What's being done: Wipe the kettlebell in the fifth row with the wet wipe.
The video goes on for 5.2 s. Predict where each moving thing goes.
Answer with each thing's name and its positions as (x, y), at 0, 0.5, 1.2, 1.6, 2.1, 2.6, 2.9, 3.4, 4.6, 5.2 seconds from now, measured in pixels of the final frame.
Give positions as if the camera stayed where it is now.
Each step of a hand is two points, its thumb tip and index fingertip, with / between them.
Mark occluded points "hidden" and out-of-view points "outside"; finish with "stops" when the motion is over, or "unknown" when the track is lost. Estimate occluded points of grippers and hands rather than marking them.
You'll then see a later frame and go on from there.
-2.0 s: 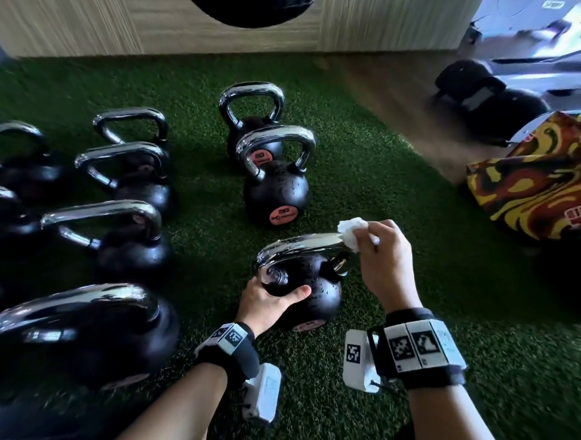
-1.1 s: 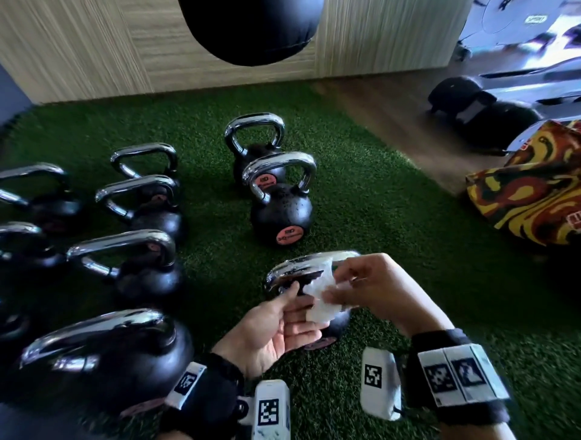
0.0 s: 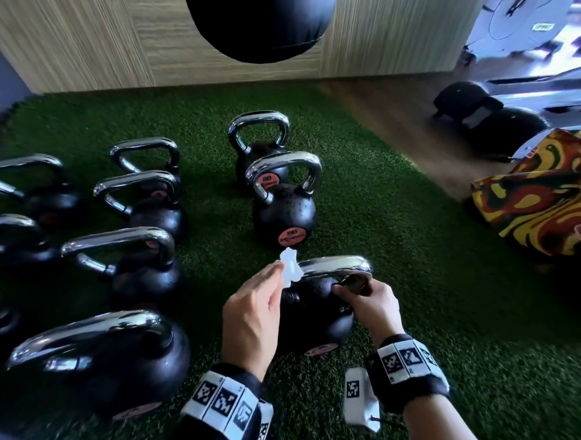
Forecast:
white wet wipe: (290, 268) (258, 278) (260, 287) (289, 238) (292, 238) (298, 240) (302, 279) (301, 319) (304, 265) (360, 256)
black kettlebell with chrome handle: (318, 307) (315, 305) (316, 306) (308, 292) (310, 291) (309, 294) (309, 292) (307, 290) (306, 300) (309, 291)
left hand: (278, 282)/(279, 265) (257, 291)/(260, 282) (280, 296)/(274, 292) (297, 243)/(287, 261) (297, 240)/(298, 238) (298, 246)/(297, 244) (304, 281)/(303, 280) (305, 324)/(304, 315) (285, 264)/(288, 257) (325, 318)/(302, 271)
right hand: (335, 288)/(345, 285) (335, 288)/(345, 286) (338, 307)/(350, 292) (329, 308)/(321, 304) (310, 295)/(315, 271) (311, 296)/(317, 272) (312, 297)/(318, 272) (310, 294)/(318, 274) (308, 273)/(310, 252) (360, 259)/(368, 245)

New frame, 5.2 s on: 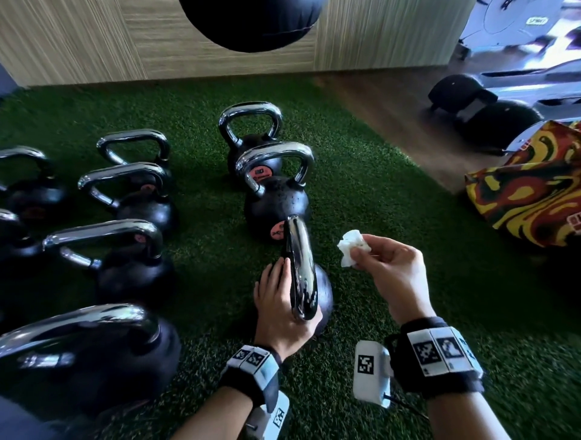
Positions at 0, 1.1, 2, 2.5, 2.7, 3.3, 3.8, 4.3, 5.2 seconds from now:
white wet wipe: (351, 247) (312, 224) (280, 264) (283, 271) (254, 274) (286, 268) (279, 252) (319, 231) (319, 232)
black kettlebell with chrome handle: (300, 283) (292, 280) (287, 268) (288, 269) (285, 276) (285, 284) (287, 284) (290, 278) (291, 285)
left hand: (317, 311)/(294, 263) (295, 325)/(281, 256) (294, 305)/(295, 257) (295, 305)/(297, 269) (293, 321)/(287, 275) (290, 326)/(301, 272) (288, 327)/(287, 250) (288, 324)/(285, 249) (293, 298)/(294, 255)
right hand: (352, 249)/(360, 235) (317, 232)/(317, 218) (279, 271)/(288, 265) (285, 269)/(279, 268) (286, 280)/(270, 279) (287, 275)/(279, 270) (293, 262)/(292, 252) (310, 238)/(316, 238) (312, 238)/(299, 217)

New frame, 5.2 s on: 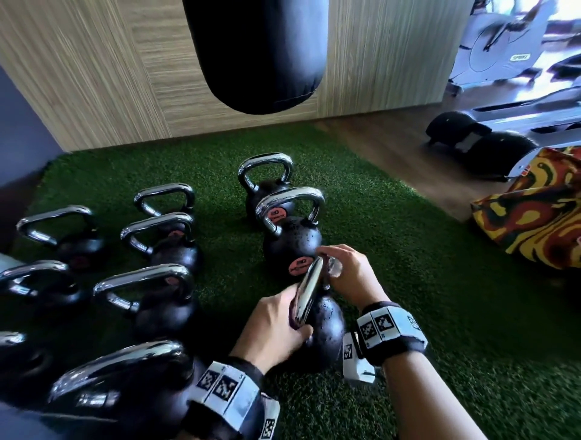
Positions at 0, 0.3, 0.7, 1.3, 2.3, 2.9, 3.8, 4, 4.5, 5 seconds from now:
white wet wipe: (334, 267) (349, 273) (362, 279) (362, 271) (314, 171) (287, 190) (329, 200) (328, 212) (325, 183) (289, 177)
black kettlebell with chrome handle: (313, 318) (320, 320) (325, 315) (320, 313) hidden hidden hidden hidden hidden hidden
black kettlebell with chrome handle: (291, 233) (291, 233) (291, 233) (291, 233) (286, 219) (289, 213) stops
left hand: (315, 330)/(314, 289) (308, 334)/(318, 279) (298, 307)/(310, 275) (272, 271)/(286, 259) (295, 230)/(282, 234) (294, 231)/(285, 228) (293, 235)/(285, 229) (293, 233)/(287, 226) (250, 201)/(257, 186) (285, 170)/(293, 171)
right hand: (328, 273)/(315, 254) (342, 279)/(332, 268) (348, 285)/(350, 264) (355, 272)/(353, 268) (316, 179)/(309, 165) (295, 191)/(289, 190) (328, 204)/(324, 201) (325, 215)/(324, 211) (326, 187)/(325, 181) (286, 176)/(295, 159)

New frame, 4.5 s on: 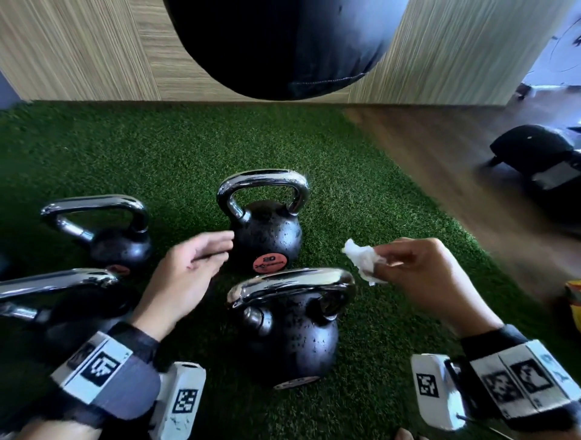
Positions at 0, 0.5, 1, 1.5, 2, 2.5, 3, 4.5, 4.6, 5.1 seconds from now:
white wet wipe: (364, 260) (299, 277) (292, 286) (218, 317) (242, 338) (242, 326) (276, 278) (280, 364) (279, 368) (251, 287)
black kettlebell with chrome handle: (292, 328) (292, 328) (294, 327) (290, 327) (292, 326) (295, 325) (291, 314) (288, 308) (288, 308) (285, 317)
left hand: (222, 262)/(238, 241) (291, 262)/(309, 250) (298, 287)/(306, 269) (219, 301)/(226, 289) (229, 330)/(240, 317) (254, 317)/(252, 325) (276, 270)/(275, 278) (281, 361)/(283, 334) (281, 358)/(284, 336) (248, 283)/(254, 272)
right hand: (366, 268)/(366, 258) (291, 273)/(320, 238) (322, 331)/(327, 298) (315, 328)/(325, 309) (313, 327)/(318, 303) (321, 336)/(333, 310) (302, 319)/(294, 287) (292, 320)/(297, 281) (292, 319)/(298, 281) (302, 267)/(302, 248)

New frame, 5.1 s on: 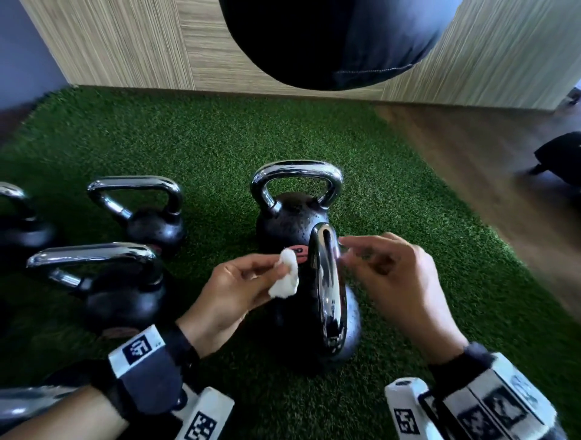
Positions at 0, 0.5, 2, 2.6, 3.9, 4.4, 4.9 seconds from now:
white wet wipe: (285, 275) (328, 250) (341, 255) (337, 260) (320, 332) (327, 300) (342, 264)
left hand: (283, 270)/(288, 261) (308, 245)/(314, 225) (320, 366)/(329, 273) (310, 359)/(313, 264) (325, 363)/(327, 260) (311, 365)/(322, 266) (309, 363)/(317, 260)
right hand: (339, 259)/(340, 239) (329, 267)/(337, 247) (340, 266)/(342, 257) (339, 266)/(342, 258) (314, 320)/(306, 320) (318, 303)/(304, 298) (325, 281)/(339, 270)

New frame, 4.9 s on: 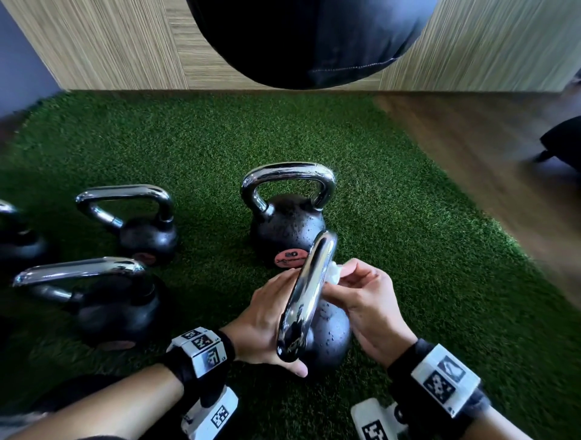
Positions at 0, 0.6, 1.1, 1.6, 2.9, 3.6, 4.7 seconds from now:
white wet wipe: (333, 273) (344, 254) (351, 240) (342, 245) (344, 163) (299, 163) (336, 200)
black kettlebell with chrome handle: (311, 310) (311, 309) (310, 311) (312, 312) (316, 285) stops
left hand: (304, 374)/(308, 269) (308, 374)/(311, 268) (276, 307)/(305, 260) (330, 340)/(327, 267) (274, 225)/(260, 204) (281, 230)/(269, 203) (287, 228)/(274, 202)
right hand: (316, 291)/(330, 279) (327, 266)/(332, 268) (349, 242)/(360, 236) (327, 255)/(313, 241) (338, 166)/(334, 144) (296, 163)/(290, 159) (332, 205)/(334, 198)

